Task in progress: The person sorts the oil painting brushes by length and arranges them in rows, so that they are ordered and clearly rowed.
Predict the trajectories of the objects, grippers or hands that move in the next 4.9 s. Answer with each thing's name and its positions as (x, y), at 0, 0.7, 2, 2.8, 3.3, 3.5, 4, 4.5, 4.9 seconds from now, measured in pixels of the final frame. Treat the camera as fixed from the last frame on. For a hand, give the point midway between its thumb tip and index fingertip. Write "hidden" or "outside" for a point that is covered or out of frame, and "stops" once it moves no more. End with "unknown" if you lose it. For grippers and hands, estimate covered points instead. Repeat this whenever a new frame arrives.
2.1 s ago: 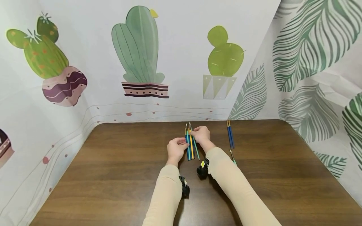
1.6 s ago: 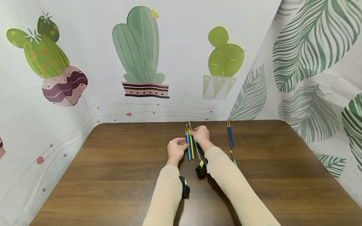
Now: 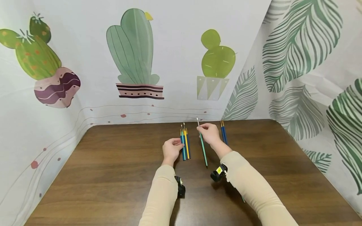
long mint-green paintbrush: (203, 144) (220, 148) (244, 170) (241, 173) (241, 175) (240, 175) (242, 175) (238, 169) (238, 169)
right hand: (199, 127) (215, 130) (235, 151) (232, 157) (232, 159) (232, 159) (231, 158) (229, 150) (221, 144)

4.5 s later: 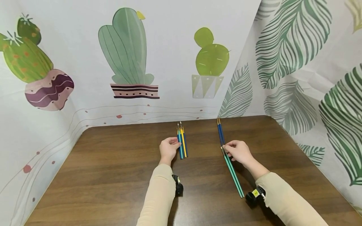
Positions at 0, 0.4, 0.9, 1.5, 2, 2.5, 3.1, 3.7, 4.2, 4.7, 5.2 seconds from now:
right hand: (225, 147) (217, 142) (208, 138) (199, 135) (194, 135) (190, 135) (188, 135) (187, 134) (186, 134) (184, 136) (186, 134)

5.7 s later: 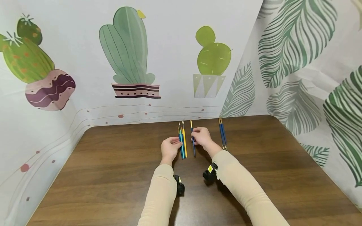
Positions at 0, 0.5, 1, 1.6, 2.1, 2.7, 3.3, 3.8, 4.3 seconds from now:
short dark blue paintbrush: (193, 139) (198, 137) (204, 135) (213, 133) (218, 131) (225, 131) stops
right hand: (192, 132) (197, 130) (204, 128) (213, 126) (219, 125) (226, 126) stops

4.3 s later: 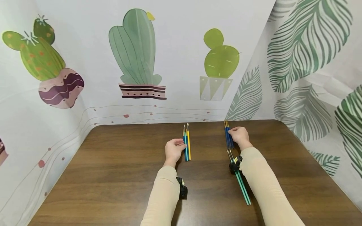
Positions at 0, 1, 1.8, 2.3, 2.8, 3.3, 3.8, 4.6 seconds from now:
right hand: (231, 131) (230, 132) (214, 128) (203, 130) (199, 132) (193, 133) (193, 134) (189, 135)

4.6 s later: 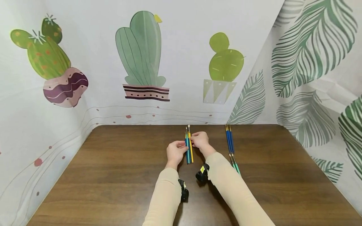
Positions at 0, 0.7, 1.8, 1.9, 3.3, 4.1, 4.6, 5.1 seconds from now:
long yellow paintbrush: (191, 144) (193, 144) (205, 144) (207, 144) (224, 153) (236, 157) (242, 162) (247, 170)
right hand: (191, 137) (191, 137) (205, 134) (206, 133) (223, 137) (234, 142) (240, 146) (244, 154)

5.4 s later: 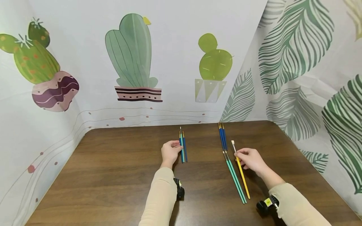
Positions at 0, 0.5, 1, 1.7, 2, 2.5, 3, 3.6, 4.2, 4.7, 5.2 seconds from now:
long yellow paintbrush: (241, 169) (239, 173) (238, 175) (237, 176) stops
right hand: (236, 155) (233, 159) (233, 161) (232, 161) (232, 162) (233, 162) (231, 155) (213, 146) (199, 141) (192, 138) (189, 137)

